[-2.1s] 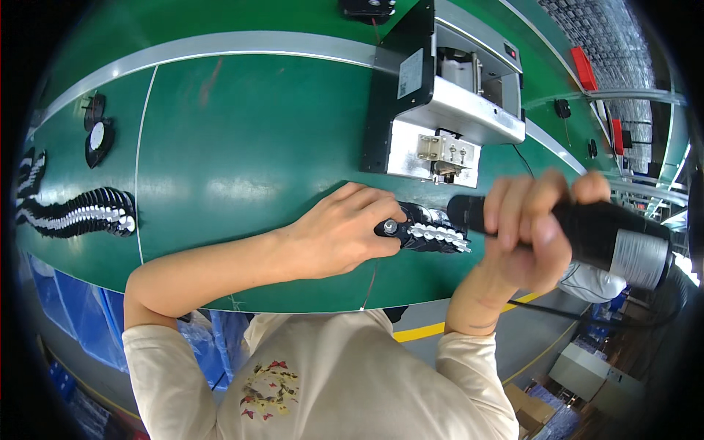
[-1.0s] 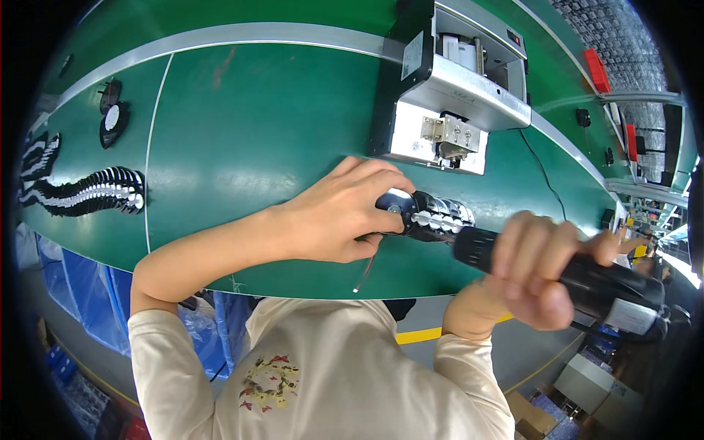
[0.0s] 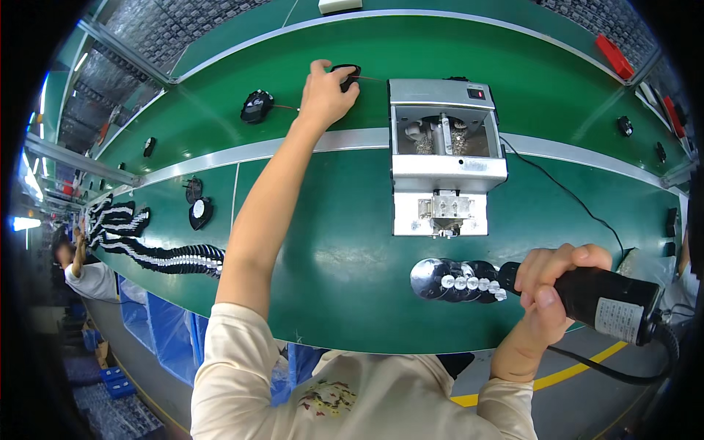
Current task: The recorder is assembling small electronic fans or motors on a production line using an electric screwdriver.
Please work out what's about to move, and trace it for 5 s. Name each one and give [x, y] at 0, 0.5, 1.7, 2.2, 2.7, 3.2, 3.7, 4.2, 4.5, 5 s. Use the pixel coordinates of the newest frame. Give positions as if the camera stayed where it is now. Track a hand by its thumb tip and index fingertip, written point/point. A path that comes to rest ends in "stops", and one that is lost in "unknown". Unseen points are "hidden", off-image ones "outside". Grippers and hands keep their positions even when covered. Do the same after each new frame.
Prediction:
black electric screwdriver: [583, 295] [579, 308] [556, 267] [513, 201] [507, 284] [495, 300] [535, 274] [528, 187] [503, 301] [485, 321]
black fan module with red wire: [345, 76] [318, 253] [427, 278] [427, 283] [434, 284] [435, 284] [436, 285] [432, 285] [437, 286] [441, 287]
left hand: [354, 89]/[349, 63] [306, 263]/[337, 214] [423, 300]/[430, 295] [416, 302]/[426, 299] [420, 303]/[426, 298] [417, 302]/[428, 298] [425, 303]/[431, 300] stops
right hand: [540, 289]/[582, 248] [531, 307]/[576, 263] [542, 264]/[583, 170] [481, 200]/[485, 123] [467, 286]/[507, 241] [435, 289]/[469, 259] [524, 275]/[565, 189] [484, 191]/[493, 115] [481, 303]/[535, 250] [449, 318]/[504, 288]

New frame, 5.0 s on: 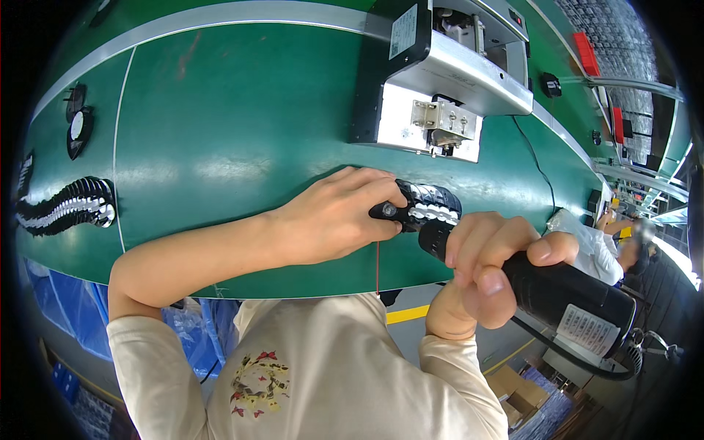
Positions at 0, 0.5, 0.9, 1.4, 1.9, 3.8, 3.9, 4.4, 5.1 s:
black electric screwdriver: [533, 280] [535, 271] [522, 289] [521, 281] [520, 291] [555, 232] [552, 231] [552, 231] [595, 262]
black fan module with red wire: [388, 211] [389, 212] [389, 214] [391, 211] [392, 212] [388, 209] [388, 209] [391, 210] outside
left hand: [381, 238]/[393, 230] [383, 237]/[388, 230] [381, 238]/[388, 231] [379, 238]/[388, 230] [380, 238]/[388, 231] [378, 232]/[387, 226] [378, 232]/[390, 226] [373, 232]/[390, 225] [188, 53]/[219, 1]
right hand: [484, 274]/[549, 243] [477, 268]/[545, 237] [454, 279]/[517, 260] [476, 274]/[537, 245] [450, 278]/[521, 253] [511, 214]/[569, 149] [507, 211]/[562, 148] [474, 207]/[530, 163] [568, 251]/[618, 193]

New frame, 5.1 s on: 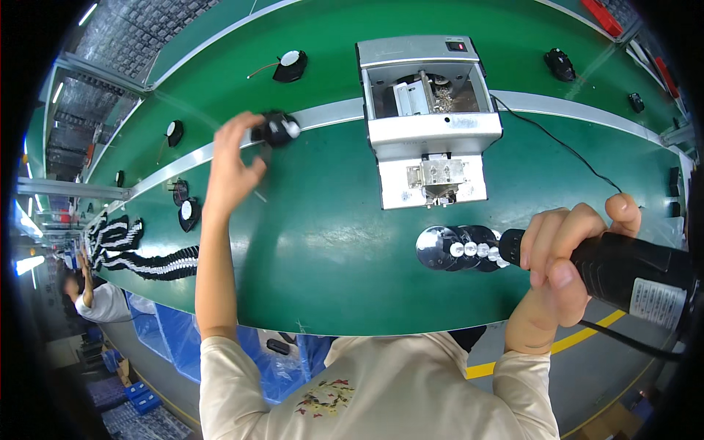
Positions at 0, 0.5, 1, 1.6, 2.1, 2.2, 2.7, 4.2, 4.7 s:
black electric screwdriver: [603, 267] [609, 246] [604, 254] [608, 258] [603, 260] [603, 247] [516, 145] [523, 234] [513, 211]
black fan module with red wire: [276, 129] [263, 56] stops
black fan module with red wire: [289, 66] [302, 54] [333, 212] [416, 249] [431, 249] [437, 252] [419, 256] stops
left hand: [258, 163]/[263, 124] [305, 60]/[296, 57] [309, 211]/[309, 206] [409, 273]/[429, 269] [426, 277]/[444, 268] [435, 277]/[446, 270] [422, 278]/[424, 274] [423, 278]/[431, 272] [422, 279]/[431, 272]
right hand: [558, 264]/[619, 167] [568, 238]/[612, 156] [564, 251]/[614, 159] [555, 254]/[601, 157] [601, 300]/[627, 159] [618, 279]/[636, 134] [469, 139]/[467, 37] [499, 229]/[534, 130] [484, 205]/[501, 114]

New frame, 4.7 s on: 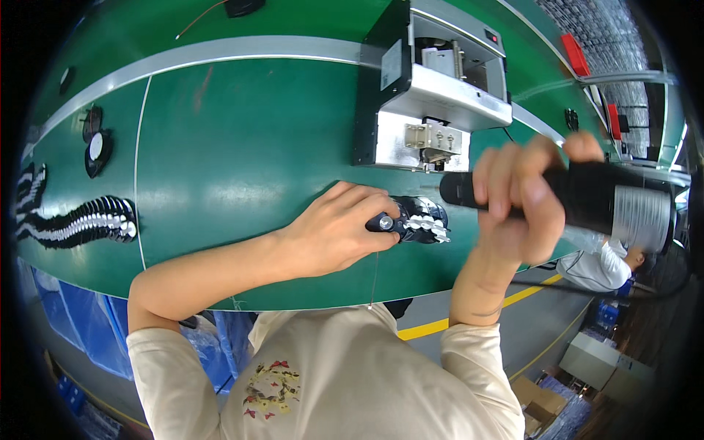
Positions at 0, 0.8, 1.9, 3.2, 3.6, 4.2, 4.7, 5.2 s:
black electric screwdriver: [561, 198] [511, 292] [579, 247] [579, 244] [580, 245] [589, 213] [573, 158] [542, 226]
black fan module with red wire: [384, 223] [386, 225] outside stops
black fan module with red wire: [244, 5] [244, 5] [244, 5] [392, 224] [423, 225] [411, 223] [390, 217] [385, 222]
left hand: [379, 247]/[391, 240] [367, 255]/[390, 244] [267, 8]/outside [336, 246]/[345, 232] [380, 251]/[396, 242] [372, 249]/[385, 239] stops
right hand: [532, 186]/[571, 125] [434, 278]/[481, 259] [557, 240]/[597, 184] [538, 242]/[581, 186] [539, 245]/[582, 187] [583, 205]/[619, 134] [528, 141]/[571, 71] [490, 228]/[535, 179]

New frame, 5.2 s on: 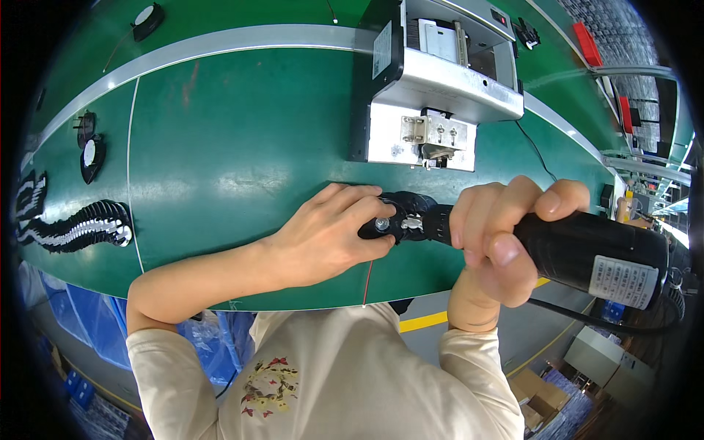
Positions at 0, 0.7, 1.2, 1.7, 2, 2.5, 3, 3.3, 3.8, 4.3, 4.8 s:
black electric screwdriver: [552, 244] [529, 264] [598, 188] [549, 265] [526, 271] [513, 304] [584, 274] [587, 268] [585, 262] [591, 265] [596, 263]
black fan module with red wire: [380, 224] [382, 223] [382, 220] [384, 222] [384, 220] [385, 220] [274, 188] outside outside stops
black fan module with red wire: [147, 21] [147, 21] [147, 21] [147, 21] [147, 21] [147, 21] [147, 21] [147, 21] outside [289, 133] [375, 222]
left hand: [368, 250]/[387, 242] [366, 248]/[382, 242] [371, 244]/[388, 238] [373, 246]/[389, 240] [370, 246]/[386, 240] [368, 254]/[388, 241] [254, 197]/[283, 166] [205, 19]/outside outside [245, 173]/[254, 156] [365, 252]/[383, 239]
right hand: [493, 242]/[549, 187] [427, 241]/[464, 214] [581, 171]/[633, 106] [513, 258]/[582, 204] [461, 268]/[529, 235] [424, 280]/[483, 262] [566, 280]/[631, 224] [562, 257]/[612, 211] [560, 254]/[592, 214] [593, 315]/[617, 194] [584, 324]/[620, 207]

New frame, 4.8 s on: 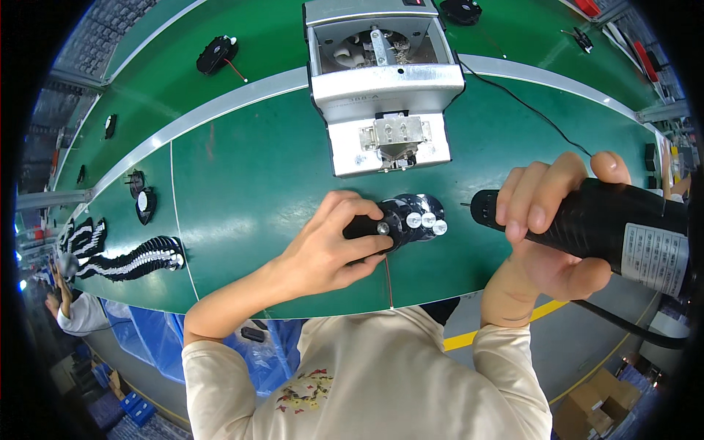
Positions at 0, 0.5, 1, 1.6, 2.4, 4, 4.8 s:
black electric screwdriver: [588, 225] [584, 232] [539, 137] [479, 156] [440, 227] [438, 294] [589, 234]
black fan module with red wire: [372, 229] [385, 228] [391, 222] [397, 229] [403, 229] [415, 230] [290, 197]
left hand: [374, 259]/[384, 243] [380, 256]/[399, 242] [389, 247]/[389, 240] [380, 251]/[391, 244] [378, 252]/[391, 245] [382, 258]/[393, 249] [283, 224]/[292, 198]
right hand: [593, 314]/[601, 137] [589, 314]/[603, 164] [584, 139]/outside [502, 184]/[465, 51] [374, 242]/[419, 178] [388, 303]/[421, 267] [586, 262]/[635, 159]

